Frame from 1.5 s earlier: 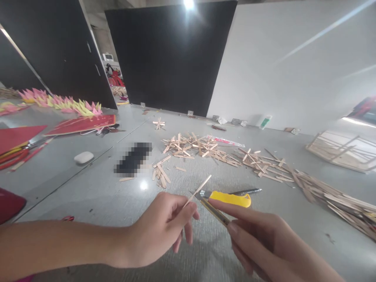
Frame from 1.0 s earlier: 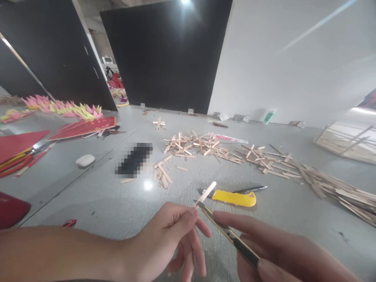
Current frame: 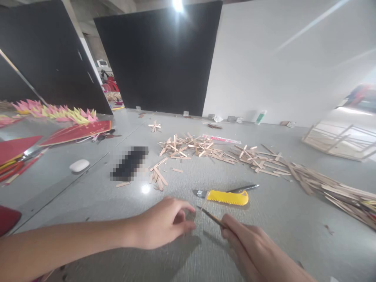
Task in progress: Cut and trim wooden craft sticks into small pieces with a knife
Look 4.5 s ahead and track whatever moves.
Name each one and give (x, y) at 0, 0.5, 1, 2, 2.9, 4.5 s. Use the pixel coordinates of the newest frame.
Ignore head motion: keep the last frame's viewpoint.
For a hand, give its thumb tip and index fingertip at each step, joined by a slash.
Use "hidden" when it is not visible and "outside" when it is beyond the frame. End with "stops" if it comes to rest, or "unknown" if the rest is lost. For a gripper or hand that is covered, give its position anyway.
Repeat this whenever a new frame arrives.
wooden craft stick: (196, 207) (197, 221) (200, 218) (204, 214) (211, 214) (210, 201)
slim yellow and black craft knife: (216, 220) (213, 234) (214, 231) (216, 224) (224, 227) hidden
left hand: (199, 225)/(199, 217) (203, 234)/(208, 233) (201, 230)/(208, 232) (184, 218)/(196, 212) (185, 217)/(196, 211) (203, 220)/(199, 208)
right hand: (227, 230)/(225, 246) (224, 239)/(219, 250) unknown

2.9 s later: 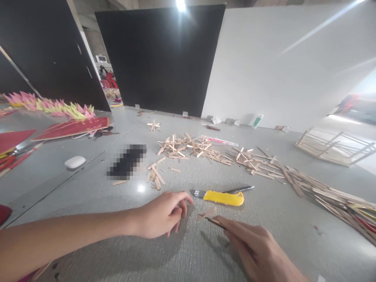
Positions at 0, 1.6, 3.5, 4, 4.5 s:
wooden craft stick: (207, 213) (208, 200) (201, 202) (201, 233) (191, 228)
left hand: (182, 216)/(193, 210) (201, 218)/(196, 206) (206, 231)/(199, 217) (215, 257)/(204, 231) (213, 250)/(193, 227)

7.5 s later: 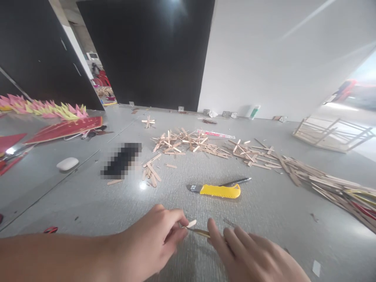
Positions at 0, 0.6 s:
wooden craft stick: (190, 225) (187, 192)
slim yellow and black craft knife: (203, 233) (208, 220)
left hand: (186, 229)/(186, 232) (188, 205)/(180, 227)
right hand: (228, 242)/(210, 223) (212, 231)/(199, 214)

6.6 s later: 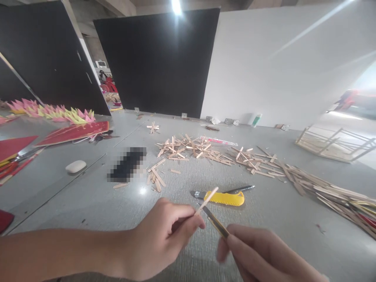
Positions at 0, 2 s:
wooden craft stick: (206, 201) (197, 239)
left hand: (203, 216)/(201, 236) (187, 229)/(173, 245)

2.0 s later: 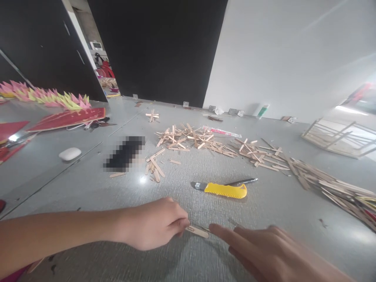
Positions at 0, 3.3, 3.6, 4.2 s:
left hand: (187, 221)/(172, 237) (186, 227)/(178, 235) (183, 228)/(177, 235) (188, 227)/(177, 235)
right hand: (245, 251)/(213, 227) (235, 243)/(217, 249) (220, 234)/(222, 264) (232, 240)/(224, 252)

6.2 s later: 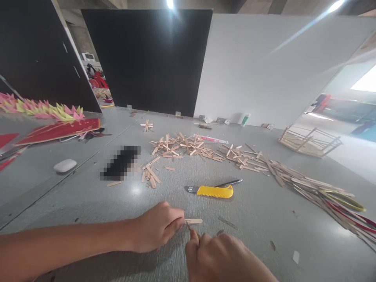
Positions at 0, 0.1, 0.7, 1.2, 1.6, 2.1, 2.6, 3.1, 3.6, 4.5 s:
wooden craft stick: (192, 222) (192, 221) (192, 219) (193, 217) (189, 211) (186, 208) (185, 207) (184, 205) stops
slim yellow and black craft knife: hidden hidden (205, 235) (208, 228) (198, 223) (193, 218) (192, 217) (194, 208) (195, 209) (190, 211)
left hand: (185, 222)/(173, 233) (184, 221)/(173, 233) (185, 218)/(173, 231) (187, 216)/(176, 231) (183, 213)/(174, 229) (182, 212)/(173, 228) stops

